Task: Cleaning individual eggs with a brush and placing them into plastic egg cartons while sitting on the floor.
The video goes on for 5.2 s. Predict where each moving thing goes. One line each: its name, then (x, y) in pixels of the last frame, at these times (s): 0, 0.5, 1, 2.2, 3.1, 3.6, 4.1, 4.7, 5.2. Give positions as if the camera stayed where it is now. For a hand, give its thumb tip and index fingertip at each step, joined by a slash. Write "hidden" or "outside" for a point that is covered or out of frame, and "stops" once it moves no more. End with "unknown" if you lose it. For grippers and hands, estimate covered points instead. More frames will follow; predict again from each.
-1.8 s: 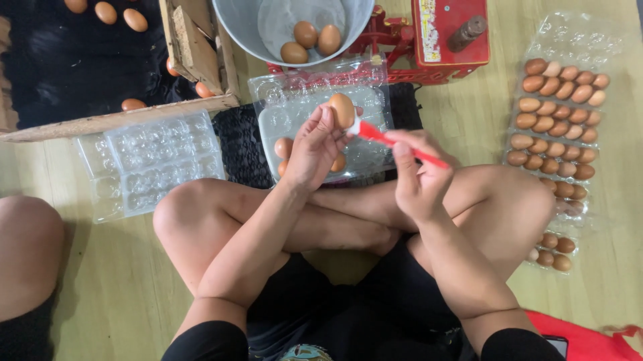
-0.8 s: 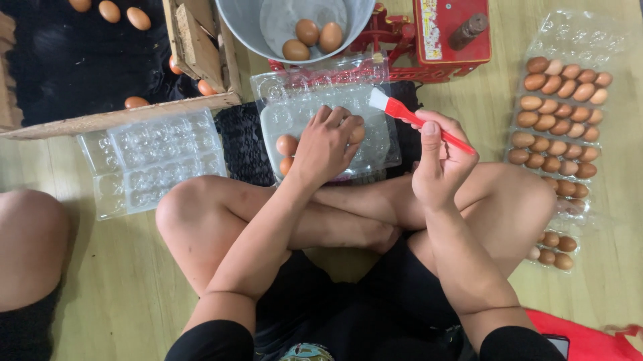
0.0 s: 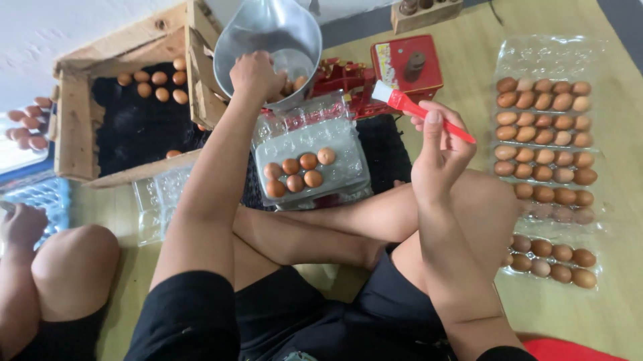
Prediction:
red brush with white bristles: (421, 112) (422, 114) (335, 137) (311, 143) (317, 135) (316, 137) stops
brown egg: (285, 86) (276, 55) (291, 152) (288, 139) stops
left hand: (283, 72)/(271, 75) (276, 45)/(282, 65) (265, 138)/(286, 138) (263, 126)/(284, 126) (267, 127)/(286, 130) (271, 128)/(288, 132) stops
right hand: (434, 113)/(425, 104) (437, 111)/(424, 106) (344, 134)/(337, 131) (318, 138)/(311, 141) (322, 134)/(315, 133) (321, 134)/(313, 134) (318, 138)/(311, 139) stops

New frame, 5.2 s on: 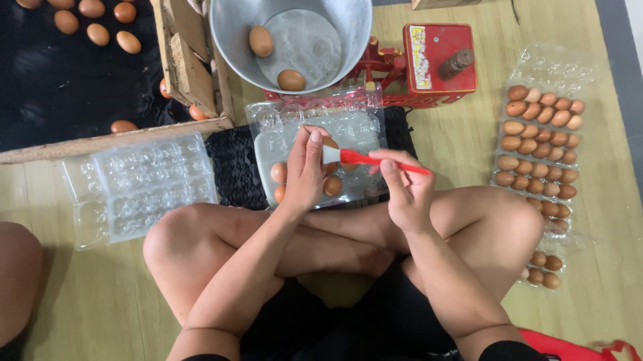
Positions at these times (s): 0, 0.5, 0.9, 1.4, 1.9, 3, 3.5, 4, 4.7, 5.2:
red brush with white bristles: (376, 161) (382, 154) (382, 157) (376, 166) (380, 162) (382, 156) (371, 166) (380, 151) (379, 153) (386, 152)
right hand: (384, 160)/(367, 156) (392, 151)/(377, 147) (390, 154)/(374, 151) (386, 166)/(369, 161) (390, 161)/(374, 155) (391, 154)/(376, 150) (379, 165)/(365, 162) (389, 150)/(375, 144) (389, 149)/(372, 146) (396, 152)/(380, 146)

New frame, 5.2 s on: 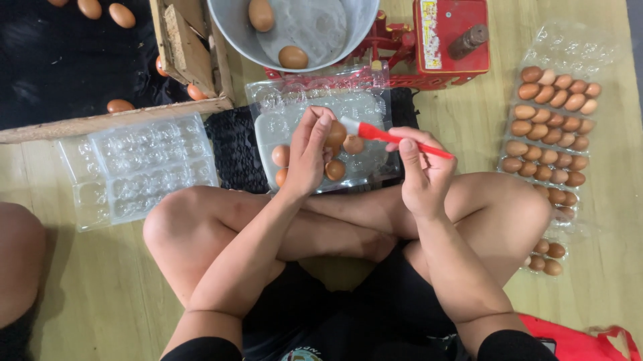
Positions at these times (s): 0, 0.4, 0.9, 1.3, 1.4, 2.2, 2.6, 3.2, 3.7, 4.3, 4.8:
red brush with white bristles: (395, 139) (380, 160) (396, 144) (400, 142) (393, 153) (395, 145) (396, 141) (390, 150) (388, 154) (407, 140) (401, 145)
brown egg: (336, 134) (331, 137) (330, 134) (335, 137) (333, 135) (337, 137) (334, 132) (336, 144) (334, 130) (346, 132) (349, 131)
left hand: (323, 115)/(336, 124) (314, 116)/(332, 123) (332, 129)/(333, 121) (333, 130)/(340, 120) (329, 128)/(333, 119) (325, 123)/(352, 119) (324, 121)/(346, 114) (323, 126)/(344, 124) (313, 120)/(339, 113) (354, 139)/(349, 115) (360, 144)/(353, 118)
right hand: (406, 139)/(389, 132) (388, 154)/(369, 154) (406, 141)/(389, 136) (409, 139)/(392, 136) (405, 150)/(386, 147) (405, 144)/(389, 139) (406, 139)/(389, 134) (401, 149)/(383, 146) (401, 151)/(384, 148) (418, 137)/(400, 133) (409, 140)/(393, 139)

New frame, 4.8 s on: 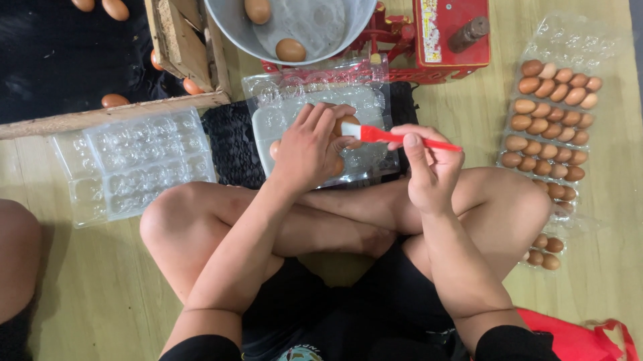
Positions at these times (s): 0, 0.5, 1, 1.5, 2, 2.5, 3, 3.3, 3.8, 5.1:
red brush with white bristles: (400, 138) (396, 141) (407, 126) (396, 137) (311, 71) outside outside (290, 58) (392, 210) hidden
brown egg: (347, 125) (349, 131) (356, 159) stops
brown egg: (257, 9) (257, 9) (257, 9) (257, 9) (257, 9) (257, 9) (258, 15) (292, 67) (369, 183) (399, 190)
left hand: (358, 138)/(351, 112) (359, 146)/(352, 121) (357, 175)/(356, 152) (359, 177)/(349, 163) (231, 106)/(234, 112) (172, 81)/(181, 94) (178, 79)/(186, 86) (201, 93)/(212, 88) (362, 182)/(373, 167) (402, 191)/(406, 183)
right hand: (407, 134)/(391, 132) (401, 135)/(387, 135) (419, 122)/(403, 120) (410, 137)/(395, 129) (298, 54)/(281, 37) outside (268, 15)/(261, 12) outside/(311, 12) (361, 202)/(371, 181) unknown

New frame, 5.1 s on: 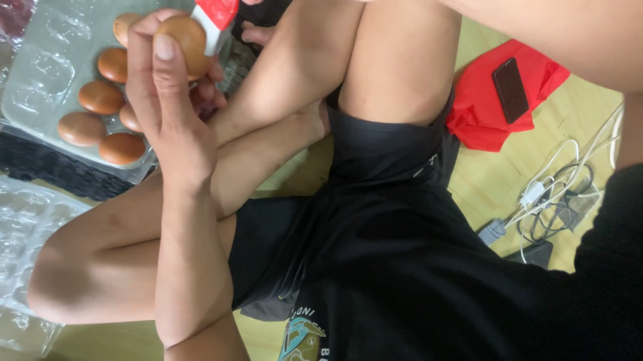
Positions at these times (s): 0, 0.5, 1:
brown egg: (183, 44) (217, 62) (117, 77)
left hand: (155, 43)/(186, 25) (186, 55)/(228, 38) (28, 73)/(117, 49)

